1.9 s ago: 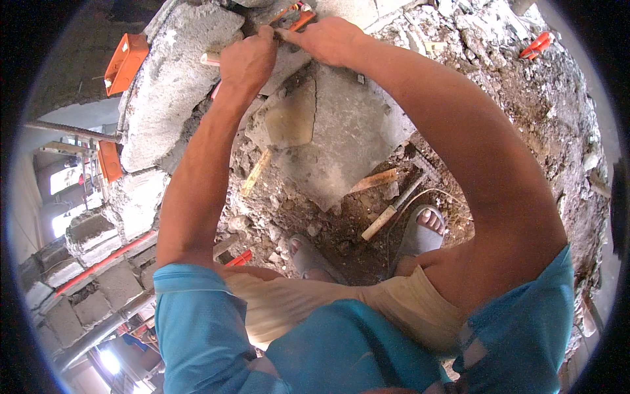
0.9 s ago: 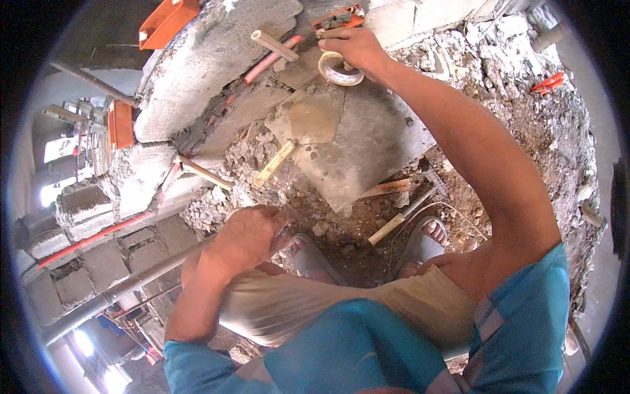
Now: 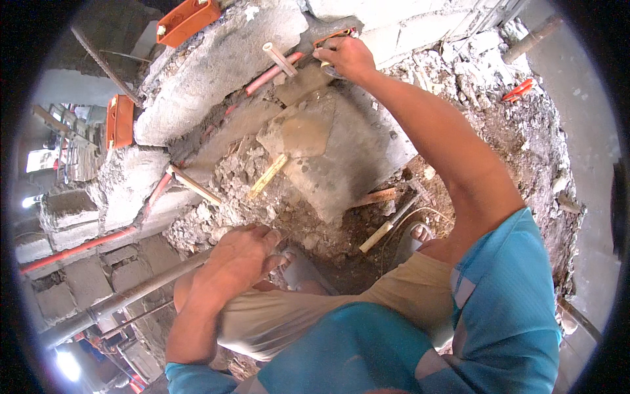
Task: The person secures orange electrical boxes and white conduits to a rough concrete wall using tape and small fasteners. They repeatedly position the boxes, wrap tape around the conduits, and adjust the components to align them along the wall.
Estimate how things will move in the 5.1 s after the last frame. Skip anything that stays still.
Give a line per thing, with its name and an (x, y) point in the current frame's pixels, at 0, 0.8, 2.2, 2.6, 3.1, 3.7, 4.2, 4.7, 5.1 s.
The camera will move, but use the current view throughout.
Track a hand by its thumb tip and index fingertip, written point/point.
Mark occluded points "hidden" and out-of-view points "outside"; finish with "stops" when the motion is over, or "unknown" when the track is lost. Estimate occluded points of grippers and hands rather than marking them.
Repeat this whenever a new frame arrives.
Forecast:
roll of cream masking tape: (333, 70) (336, 63) hidden hidden (366, 91) (146, 87) (149, 78) (153, 74) (153, 74)
left hand: (280, 259)/(274, 240) (281, 264)/(274, 247) (278, 272)/(276, 253) (278, 277)/(278, 256) (286, 275)/(289, 256) (303, 283)/(300, 275) (293, 285)/(294, 276) (281, 285)/(282, 259) (281, 267)/(272, 236)
right hand: (316, 55)/(325, 54) (323, 54)/(330, 48) (320, 52)/(331, 45) (320, 53)/(331, 45) (339, 70)/(356, 77) (155, 111)/(136, 107) (160, 91)/(140, 92) (355, 85)/(360, 79) (362, 54)/(360, 42)

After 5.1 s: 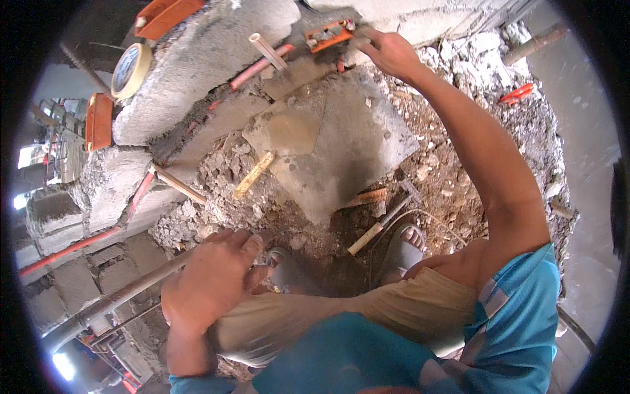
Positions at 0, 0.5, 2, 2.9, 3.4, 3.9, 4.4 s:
left hand: (267, 278)/(257, 244) (279, 293)/(272, 255) (277, 293)/(270, 255) (272, 290)/(260, 259) (281, 271)/(273, 250) (277, 274)/(272, 248) (276, 277)/(273, 250)
right hand: (359, 46)/(357, 34) (343, 61)/(332, 37) (354, 67)/(368, 65) (343, 43)/(361, 39) (336, 45)/(362, 40) (340, 49)/(366, 39) (361, 65)/(363, 60)

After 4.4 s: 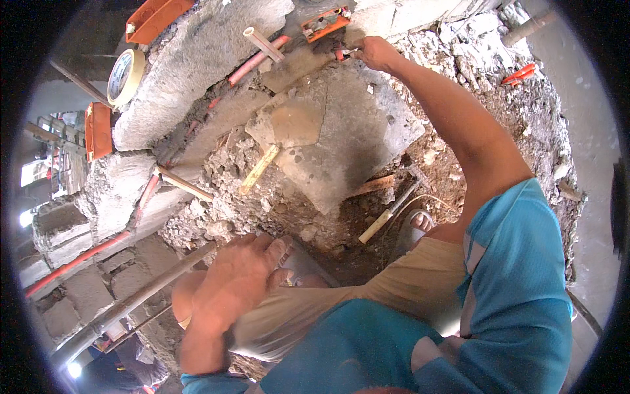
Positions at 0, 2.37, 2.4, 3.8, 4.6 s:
left hand: (286, 273)/(280, 246) (279, 278)/(277, 258) (278, 278)/(276, 259) (319, 173)/(317, 183) (322, 53)/(333, 53)
right hand: (354, 54)/(356, 49) (341, 55)/(341, 55) (340, 55)/(340, 56) (403, 197)/(403, 202) (392, 210)/(394, 219)

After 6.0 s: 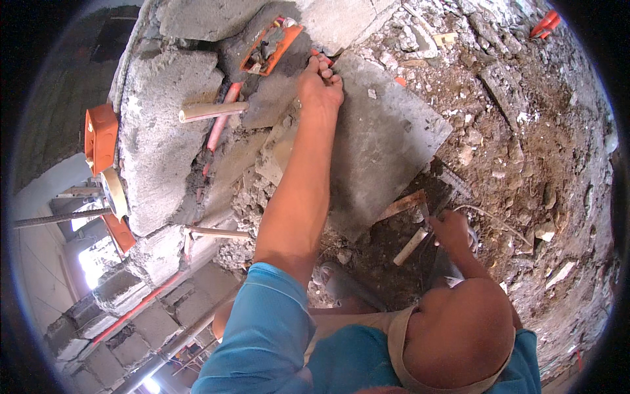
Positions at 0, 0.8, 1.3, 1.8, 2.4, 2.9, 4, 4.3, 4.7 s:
hammer with pale handle: (423, 230) (446, 219) (374, 142) (348, 119) (357, 122) (369, 126) (423, 228) stops
left hand: (309, 57)/(317, 56) (308, 61)/(317, 61) (308, 58)/(318, 57) (309, 60)/(317, 63) (310, 62)/(317, 65) (309, 61)/(315, 65) (288, 347)/(289, 328) (286, 331)/(288, 321) (289, 338)/(292, 326)
right hand: (429, 219)/(439, 226) (447, 203)/(442, 200) (385, 102)/(370, 120) (353, 84)/(340, 101) (362, 88)/(348, 108) (378, 93)/(362, 110) (417, 185)/(450, 182) (322, 77)/(355, 72) (312, 60)/(320, 56)

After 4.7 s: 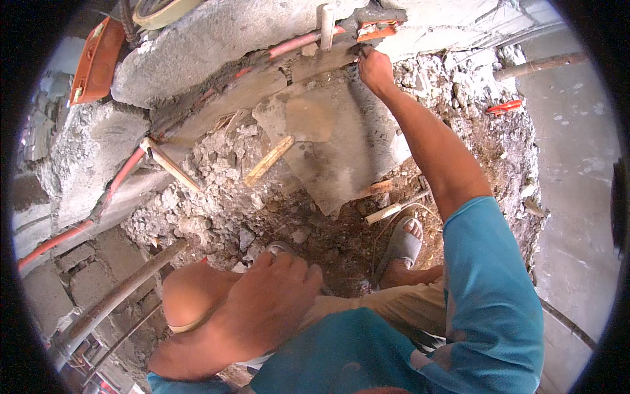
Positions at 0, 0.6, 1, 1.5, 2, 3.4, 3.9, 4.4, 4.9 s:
left hand: (302, 296)/(306, 278) (309, 299)/(312, 278) (312, 310)/(316, 288) (311, 309)/(314, 287) (306, 317)/(317, 293) (301, 315)/(316, 289) (314, 318)/(328, 292) (325, 317)/(333, 292) (325, 315)/(327, 289)
right hand: (359, 55)/(363, 56) (363, 59)/(365, 60) (363, 54)/(367, 52) (370, 50)/(375, 45) (357, 55)/(375, 40) (368, 46)/(377, 32) (390, 40)/(383, 34) (371, 79)/(378, 77) (344, 70)/(362, 62)

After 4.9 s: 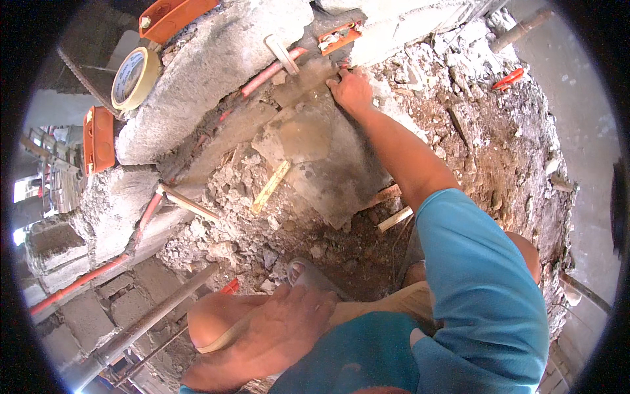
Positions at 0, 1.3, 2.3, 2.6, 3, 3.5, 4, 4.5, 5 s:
left hand: (320, 327)/(324, 303) (318, 318)/(320, 289) (336, 300)/(330, 278) (331, 302)/(327, 280) (329, 305)/(328, 277) (324, 309)/(321, 283) (310, 317)/(315, 297) (314, 317)/(316, 298) (312, 312)/(313, 298)
right hand: (329, 84)/(346, 71) (333, 84)/(338, 84) (351, 44)/(357, 36) (352, 44)/(352, 38) (351, 40)/(351, 37) (343, 58)/(356, 42) (329, 63)/(347, 39) (337, 62)/(350, 44) (324, 60)/(337, 49)

